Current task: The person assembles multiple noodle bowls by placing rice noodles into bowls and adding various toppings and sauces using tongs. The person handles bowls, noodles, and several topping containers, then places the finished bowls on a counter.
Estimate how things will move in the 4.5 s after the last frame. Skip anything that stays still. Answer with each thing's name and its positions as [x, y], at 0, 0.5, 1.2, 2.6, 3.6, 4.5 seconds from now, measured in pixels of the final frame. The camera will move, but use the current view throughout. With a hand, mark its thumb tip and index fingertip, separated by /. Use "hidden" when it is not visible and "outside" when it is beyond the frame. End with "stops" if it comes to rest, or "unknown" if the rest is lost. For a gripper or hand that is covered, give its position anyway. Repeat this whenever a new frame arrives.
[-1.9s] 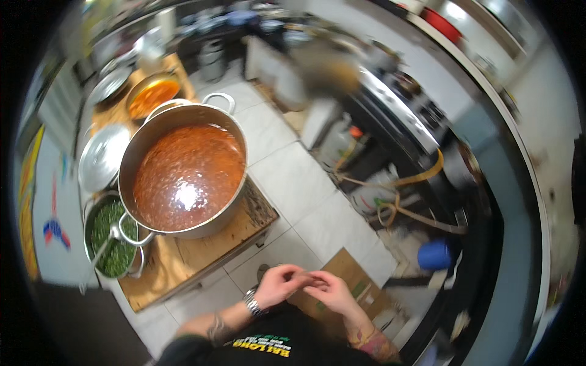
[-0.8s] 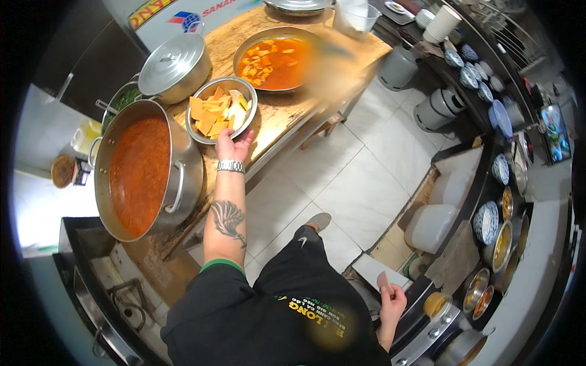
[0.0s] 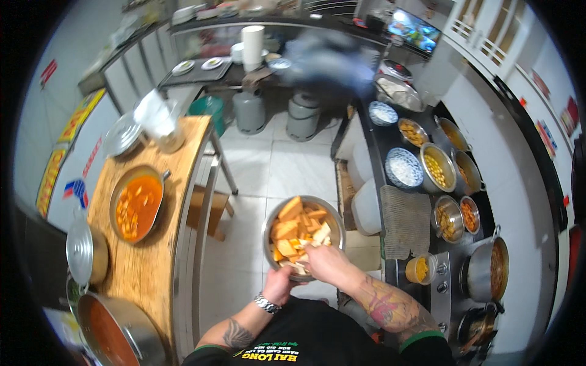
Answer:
steel bowl of sweet potato slices: [303, 238] [397, 261] [450, 263] [455, 248] [459, 247] [437, 234]
pale root vegetable slice: [320, 236] [370, 248] [432, 259] hidden hidden hidden
left hand: [292, 268]/[297, 259] [366, 277]/[365, 266] [406, 275]/[407, 273] [413, 259]/[411, 260] [415, 253]/[414, 257] [393, 253]/[395, 255]
right hand: [303, 264]/[311, 256] [374, 285]/[386, 281] [429, 261]/[437, 257] [420, 285]/[423, 277] [467, 264]/[473, 256] [519, 239]/[517, 235]

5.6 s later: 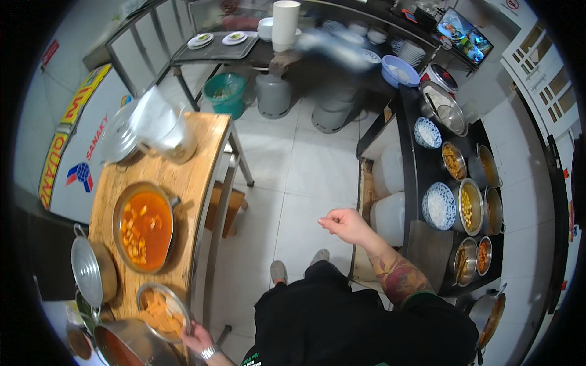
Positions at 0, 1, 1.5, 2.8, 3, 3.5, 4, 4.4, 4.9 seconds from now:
white paper order slip: hidden outside [374, 2] [417, 168] [426, 176] [442, 171] stops
blue patterned noodle bowl: [428, 133] [428, 133] [428, 133] [428, 133] [428, 133] [419, 129] [460, 170] [473, 208] [474, 219]
long metal tongs: [461, 267] [461, 267] [461, 267] [461, 267] [461, 267] [464, 267] [470, 289] [466, 283] [481, 245]
left hand: [180, 325]/[180, 319] [350, 4]/[347, 7] [374, 1]/[375, 2] [409, 134]/[403, 139] [399, 137]/[393, 144] [398, 127]/[400, 131] [442, 149]/[440, 157] [458, 187]/[456, 195] [456, 202]/[456, 211]
right hand: [319, 220]/[325, 228] [390, 103]/[389, 106] [389, 63]/[391, 67] [407, 173]/[406, 175] [413, 177]/[409, 187] [453, 265]/[461, 274] [461, 301]/[467, 302] [465, 298]/[463, 300] [481, 273]/[484, 270]

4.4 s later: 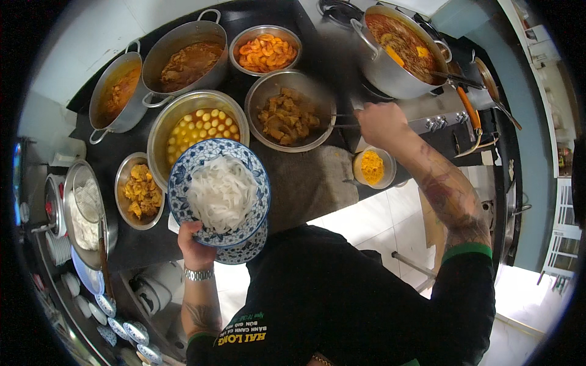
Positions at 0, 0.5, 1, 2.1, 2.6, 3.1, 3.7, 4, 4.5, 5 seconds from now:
blue patterned noodle bowl: [219, 192] [237, 180] [206, 197] [207, 196] [206, 187] [211, 176] [209, 169] [203, 171] [190, 169] [191, 166]
long metal tongs: [341, 120] [290, 164] [342, 108] [307, 112] [330, 107] [265, 168] [300, 107] [293, 57] [283, 43] [275, 39]
brown meat chunk: hidden [225, 164] [195, 170] [196, 173] [196, 164] [205, 146] [200, 148] [194, 151] [186, 151] [187, 146]
yellow meat chunk: hidden hidden hidden hidden [276, 109] [213, 188] [226, 195] [222, 198] [214, 194] [212, 191]
left hand: [193, 224]/[198, 198] [215, 207]/[223, 187] [191, 228]/[193, 202] [191, 230]/[196, 208] [190, 210]/[197, 192] [183, 191]/[199, 167] [180, 196]/[191, 175] [175, 200]/[187, 180] [169, 198]/[182, 176] [165, 193]/[179, 170]
right hand: [370, 124]/[369, 120] [363, 171]/[351, 147] [379, 123]/[369, 102] [335, 117]/[332, 112] [376, 123]/[368, 101] [363, 158]/[332, 130] [352, 117]/[325, 88] [310, 58]/[314, 55] [314, 57]/[316, 46] [308, 54]/[308, 39]

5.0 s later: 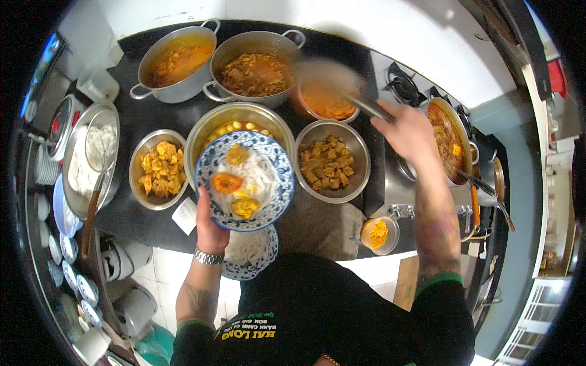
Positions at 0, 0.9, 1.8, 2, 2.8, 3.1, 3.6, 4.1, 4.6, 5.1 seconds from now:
blue patterned noodle bowl: [244, 180] [243, 183] [181, 237] [181, 237] [201, 210] [201, 210] [197, 215] [192, 214] [224, 220] [234, 222]
long metal tongs: [362, 103] [359, 142] [279, 175] [268, 160] [252, 205] [261, 214] [292, 164] [288, 158] [272, 239] [279, 237]
brown meat chunk: [237, 155] [233, 159] [165, 218] [165, 217] [186, 188] [184, 189] [181, 194] [175, 197] [210, 197] [219, 200]
yellow meat chunk: [244, 207] [245, 210] [191, 258] [190, 257] [205, 238] [206, 241] [202, 243] [199, 240] [226, 251] [238, 252]
orange shrimp: [226, 183] [225, 187] [170, 245] [169, 243] [185, 216] [182, 218] [179, 224] [176, 224] [201, 224] [213, 228]
orange shrimp: hidden hidden [195, 225] [195, 224] [220, 207] [220, 203] [214, 207] [207, 207] [245, 217] [257, 218]
bunch of quail eggs: hidden hidden hidden hidden [205, 203] [202, 216] [200, 221] [195, 220] [226, 226] [239, 229]
single quail egg: hidden hidden hidden hidden hidden hidden hidden [236, 146] [201, 237] [211, 242]
left hand: [199, 189]/[218, 172] [201, 191]/[220, 174] [154, 258]/[163, 238] [153, 257]/[162, 236] [163, 224]/[181, 201] [163, 226]/[182, 200] [165, 232]/[179, 207] [160, 228]/[178, 207] [179, 230]/[204, 207] [188, 233]/[213, 210]
right hand: [377, 126]/[380, 111] [389, 169]/[387, 148] [300, 182]/[292, 164] [292, 170]/[286, 155] [315, 219]/[302, 191] [328, 227]/[311, 202] [320, 176]/[319, 155] [327, 180]/[323, 159] [340, 245]/[322, 227] [347, 246]/[330, 230]

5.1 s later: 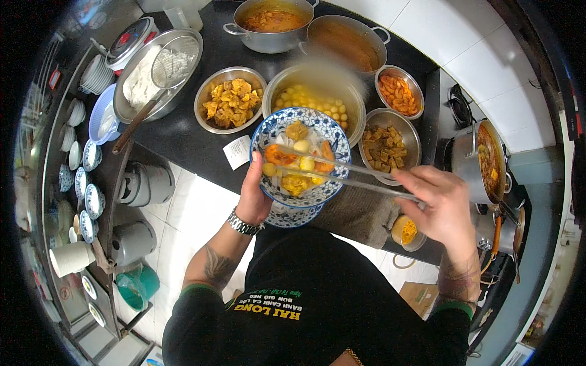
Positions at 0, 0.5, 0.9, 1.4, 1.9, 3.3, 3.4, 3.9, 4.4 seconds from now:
blue patterned noodle bowl: [300, 156] [298, 156] [296, 155] [300, 161] [373, 206] [375, 219] stops
large blue patterned noodle bowl: [291, 197] [291, 197] [291, 197] [291, 197] [291, 197] [285, 184] [288, 195] [265, 269] [221, 230]
long metal tongs: [348, 174] [344, 181] [359, 175] [388, 180] [452, 242] [429, 233] [428, 231] [383, 204] [286, 186]
brown meat chunk: [297, 130] [295, 129] [294, 129] [299, 134] [375, 182] [378, 204] [378, 204] hidden hidden
yellow meat chunk: [296, 184] [293, 184] [290, 183] [294, 189] [362, 225] [369, 234] [369, 234] hidden hidden
orange shrimp: [279, 155] [275, 152] [272, 150] [275, 155] [354, 198] [352, 204] [352, 204] hidden hidden
orange shrimp: [326, 157] [324, 156] [322, 155] [326, 162] [391, 207] [388, 221] [388, 221] hidden hidden
bunch of quail eggs: [307, 162] [304, 160] [302, 158] [307, 166] [376, 210] [378, 222] [378, 222] hidden hidden
single quail egg: [269, 169] [288, 168] [281, 160] [280, 168] [356, 209] hidden hidden hidden hidden
right hand: [404, 201]/[399, 176] [403, 209]/[395, 185] [413, 200]/[408, 171] [425, 212]/[428, 189] [461, 287]/[474, 267] [435, 266]/[444, 250] [434, 264]/[443, 248] [406, 240]/[407, 221] [313, 237]/[315, 209]

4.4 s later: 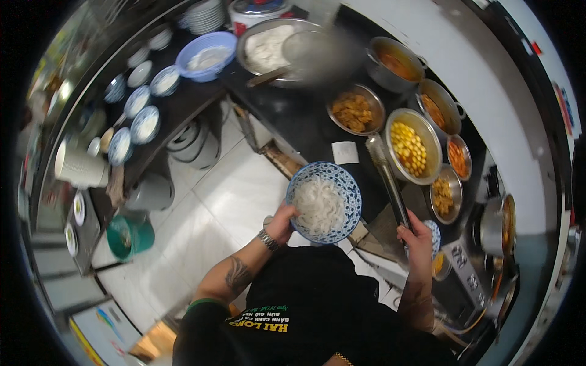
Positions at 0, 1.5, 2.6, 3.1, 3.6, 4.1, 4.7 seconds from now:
large blue patterned noodle bowl: [322, 202] [376, 193] stops
blue patterned noodle bowl: [146, 124] [146, 124] [227, 151] [259, 146] [262, 127] [256, 114] [267, 125]
long metal tongs: [390, 186] [403, 162] [374, 213] [375, 209] [402, 172] [383, 167] [374, 167]
left hand: [299, 212]/[308, 199] [200, 154]/[212, 161] [203, 149]/[219, 143] [234, 142]/[251, 138] [234, 119]/[251, 116] [229, 108]/[246, 106] [243, 112]/[257, 116]
right hand: [399, 230]/[404, 210] [390, 204]/[390, 198] [354, 235]/[372, 231] [359, 237]/[376, 232] [389, 201]/[407, 196] [373, 192]/[390, 187] [359, 201]/[379, 198]

